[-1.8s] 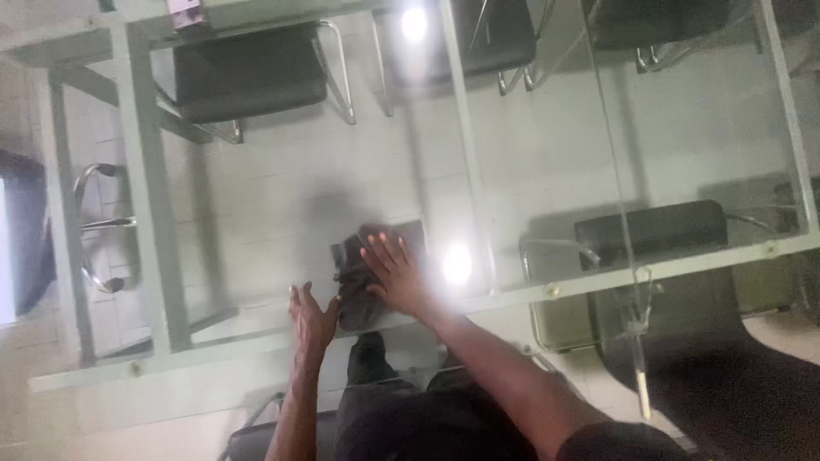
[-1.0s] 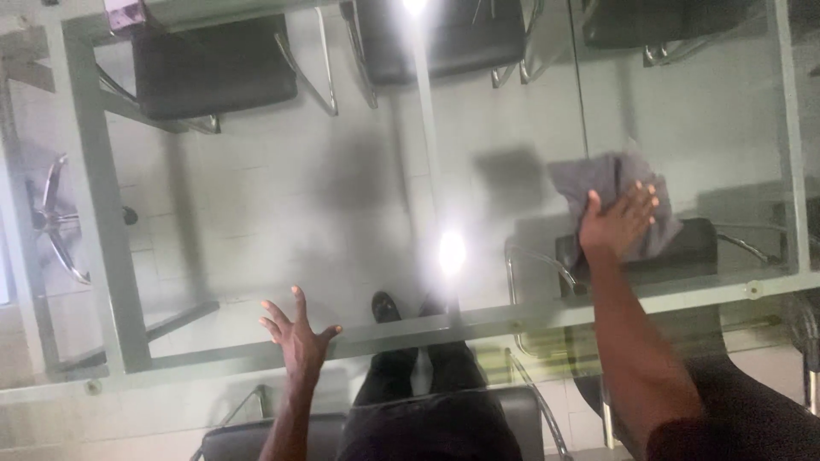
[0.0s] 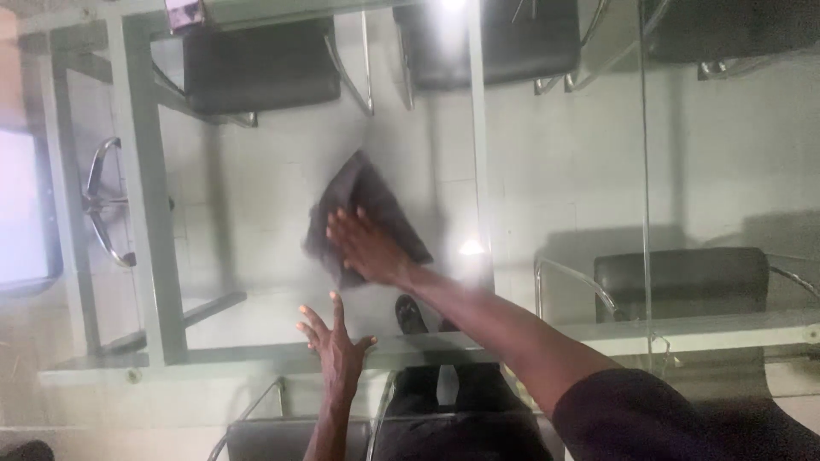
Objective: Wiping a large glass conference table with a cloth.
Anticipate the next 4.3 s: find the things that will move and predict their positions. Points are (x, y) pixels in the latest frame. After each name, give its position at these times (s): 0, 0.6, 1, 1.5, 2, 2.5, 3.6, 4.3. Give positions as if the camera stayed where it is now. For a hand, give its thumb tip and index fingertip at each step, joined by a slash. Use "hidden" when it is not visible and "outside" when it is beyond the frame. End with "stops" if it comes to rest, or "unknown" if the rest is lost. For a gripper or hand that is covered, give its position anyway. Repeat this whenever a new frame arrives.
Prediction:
grey cleaning cloth: (364, 223) (528, 152) (492, 200) (494, 180) (496, 191) (351, 233) (604, 237) (416, 266)
left hand: (374, 342)/(335, 293) (367, 340)/(330, 293) (369, 339)/(329, 293) (370, 343)/(329, 297) (369, 339)/(329, 292) (363, 340)/(323, 294) (357, 340)/(317, 292) (358, 333)/(317, 284)
right hand: (347, 259)/(337, 220) (512, 154)/(533, 120) (470, 206)/(482, 174) (477, 173)/(487, 141) (467, 203)/(480, 167) (344, 260)/(313, 241) (576, 216)/(620, 218) (393, 303)/(404, 261)

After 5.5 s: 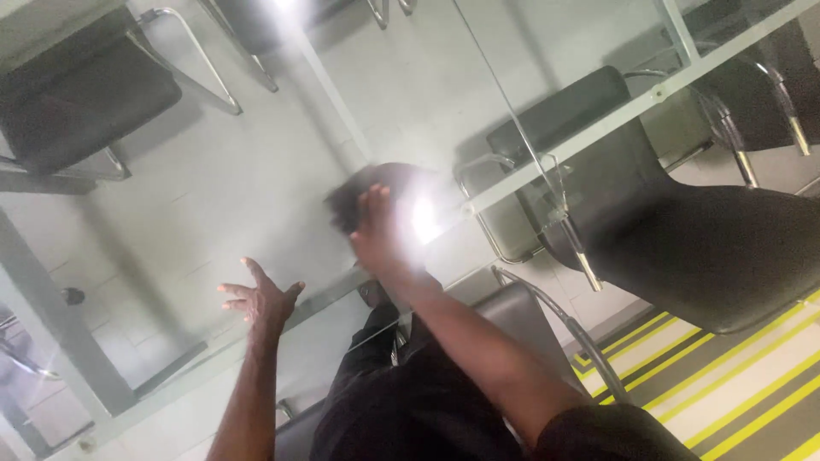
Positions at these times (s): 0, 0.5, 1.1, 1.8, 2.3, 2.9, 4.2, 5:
grey cleaning cloth: (382, 205) (426, 233) (581, 167) (382, 275) (505, 205) (517, 192) (522, 153) (361, 260)
left hand: (303, 286)/(242, 258) (296, 290)/(246, 254) (295, 291)/(243, 255) (294, 293)/(239, 258) (295, 295)/(240, 260) (296, 299)/(242, 267) (297, 294)/(243, 259) (309, 279)/(259, 241)
right hand: (354, 232)/(367, 197) (420, 264)/(424, 228) (553, 172)/(591, 156) (367, 314)/(370, 270) (490, 228)/(510, 198) (480, 200)/(524, 181) (495, 157)/(530, 130) (351, 299)/(342, 262)

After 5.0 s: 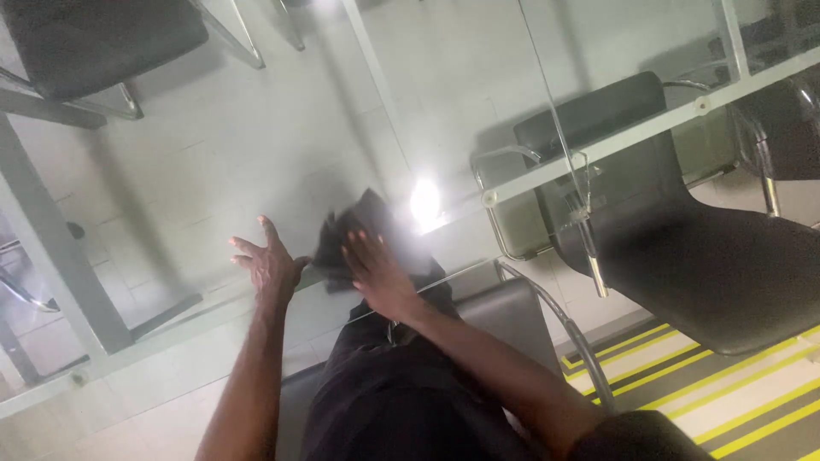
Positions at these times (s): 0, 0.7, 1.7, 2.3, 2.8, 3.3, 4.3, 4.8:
grey cleaning cloth: (366, 246) (576, 161) (293, 277) (444, 162) (551, 156) (354, 190) (464, 122) (476, 125)
left hand: (310, 260)/(261, 216) (311, 261)/(261, 221) (314, 269)/(296, 253) (321, 295)/(288, 273) (330, 300)/(293, 273) (325, 300)/(287, 275) (320, 302)/(278, 277) (320, 301)/(276, 273)
right hand: (353, 284)/(346, 246) (553, 168)/(576, 143) (314, 310)/(303, 290) (445, 182)/(445, 147) (528, 159)/(562, 146) (342, 228)/(345, 187) (469, 131)/(483, 92) (549, 195)/(558, 208)

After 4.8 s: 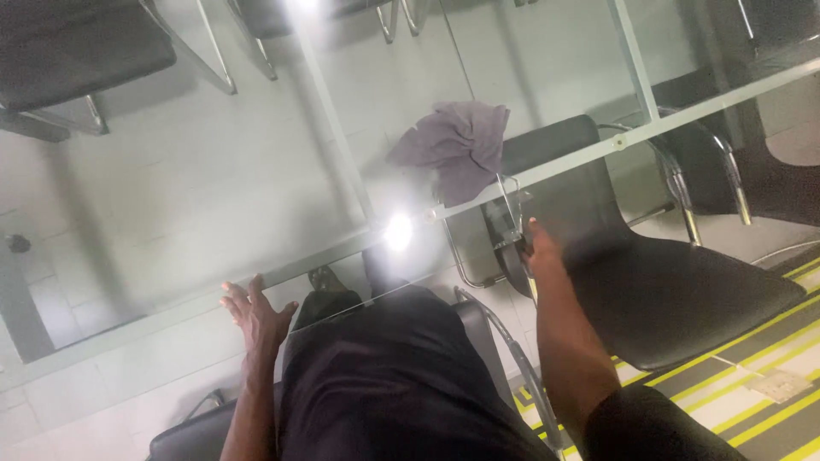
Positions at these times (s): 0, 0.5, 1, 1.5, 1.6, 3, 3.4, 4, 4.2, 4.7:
grey cleaning cloth: (457, 147) (457, 147) (457, 147) (457, 147) (457, 147) (457, 147) (457, 147) (457, 147) (457, 147) (371, 172)
right hand: (525, 219)/(533, 232) (525, 217)/(523, 207) (525, 215)/(523, 207) (516, 212)/(515, 207) (515, 211)/(515, 207) (521, 220)/(517, 219) (516, 220)/(514, 220) (548, 228)/(546, 227) (508, 168)/(514, 167) (346, 194)/(351, 162)

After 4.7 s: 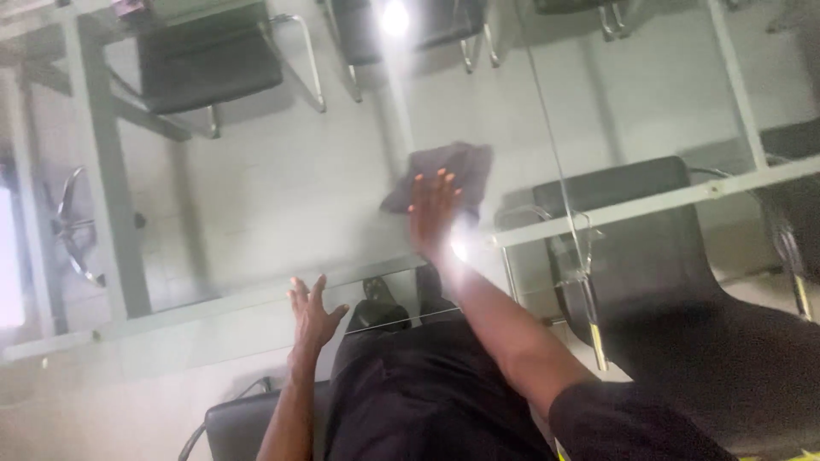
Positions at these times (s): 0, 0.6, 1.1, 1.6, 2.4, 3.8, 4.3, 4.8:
grey cleaning cloth: (439, 186) (453, 233) (522, 181) (410, 98) (367, 136) (286, 171) (299, 126) (534, 65)
left hand: (348, 308)/(321, 275) (352, 310)/(319, 279) (358, 316)/(322, 284) (362, 312)/(321, 279) (361, 325)/(318, 292) (308, 286)/(257, 267) (308, 283)/(256, 266) (310, 280)/(260, 263)
right hand: (412, 205)/(422, 174) (447, 260)/(465, 223) (512, 169)/(537, 138) (375, 100)/(400, 74) (368, 141)/(346, 116) (271, 206)/(263, 164) (296, 150)/(277, 118) (509, 70)/(547, 39)

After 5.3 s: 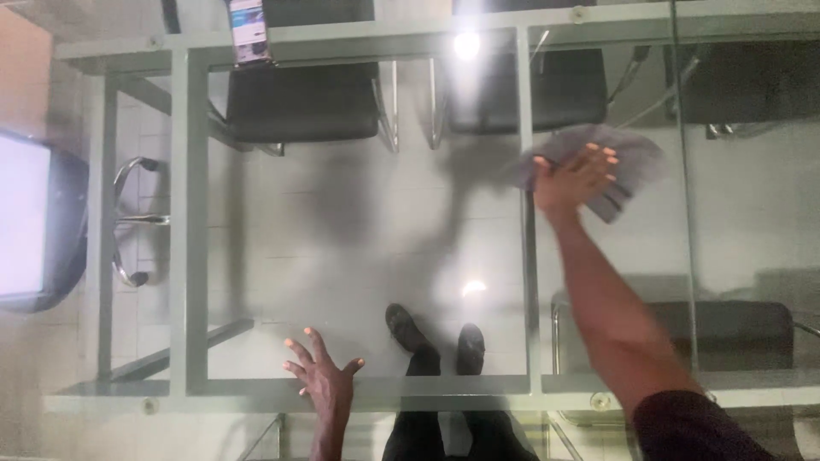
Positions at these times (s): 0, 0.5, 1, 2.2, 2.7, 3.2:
grey cleaning cloth: (592, 169) (357, 197) (399, 266) (583, 321) (531, 343) (438, 326)
left hand: (362, 363)/(309, 328) (372, 358)/(319, 323) (360, 347)/(307, 312) (366, 335)/(336, 294) unknown
right hand: (539, 156)/(596, 145) (328, 237)/(329, 188) (398, 293)/(375, 270) (533, 318)/(579, 299) (467, 354)/(515, 322) (408, 363)/(397, 339)

